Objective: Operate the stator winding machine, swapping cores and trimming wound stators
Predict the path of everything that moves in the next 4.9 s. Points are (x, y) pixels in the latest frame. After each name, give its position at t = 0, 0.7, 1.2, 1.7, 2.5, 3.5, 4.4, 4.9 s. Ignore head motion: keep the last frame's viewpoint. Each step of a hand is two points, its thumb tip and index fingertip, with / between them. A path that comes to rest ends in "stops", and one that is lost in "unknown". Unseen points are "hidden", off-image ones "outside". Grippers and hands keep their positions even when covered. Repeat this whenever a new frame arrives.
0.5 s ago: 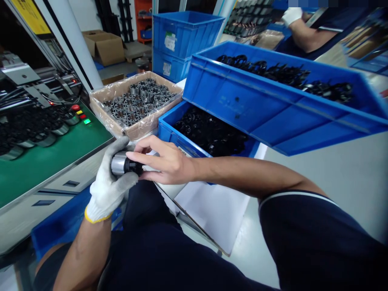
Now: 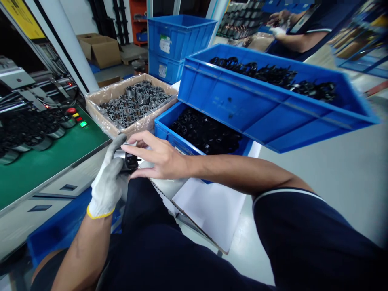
steel stator core: (122, 161) (122, 154) (132, 173) (130, 168) (119, 167) hidden hidden hidden
black plastic end cap with pins: (132, 162) (128, 146) (135, 161) (125, 158) (116, 157) hidden hidden hidden
steel stator core: hidden hidden hidden hidden hidden hidden (136, 115) (70, 181)
left hand: (120, 154)/(122, 136) (137, 158)/(109, 141) (143, 184)/(138, 157) (140, 176)/(120, 145) (123, 171)/(111, 155) (110, 108)/(100, 98) (139, 122)/(127, 101) (96, 186)/(60, 156)
right hand: (131, 175)/(121, 150) (136, 166)/(125, 141) (140, 173)/(126, 151) (137, 171)/(128, 157) (135, 175)/(119, 147) (178, 145)/(180, 144) (179, 134)/(177, 134) (149, 125)/(153, 120)

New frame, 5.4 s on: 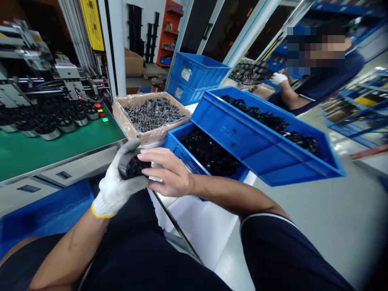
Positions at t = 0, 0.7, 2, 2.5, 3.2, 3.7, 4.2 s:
left hand: (146, 179)/(136, 143) (146, 181)/(140, 149) (149, 183)/(153, 148) (119, 167)/(135, 132) (143, 183)/(133, 145) (143, 174)/(131, 144) (146, 176)/(137, 147)
right hand: (144, 184)/(142, 175) (144, 179)/(137, 170) unknown

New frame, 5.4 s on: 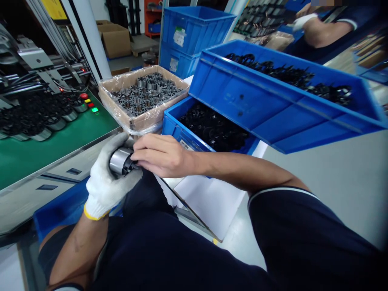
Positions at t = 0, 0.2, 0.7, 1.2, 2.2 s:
steel stator core: (119, 162) (121, 165) (128, 151) (135, 138) (137, 159)
black plastic end cap with pins: (129, 165) (131, 167) (136, 148) (140, 129) (135, 149)
right hand: (136, 159)/(130, 159) (135, 162)/(132, 157) (143, 150)/(145, 142) (151, 145)/(139, 128) (144, 159)/(134, 144)

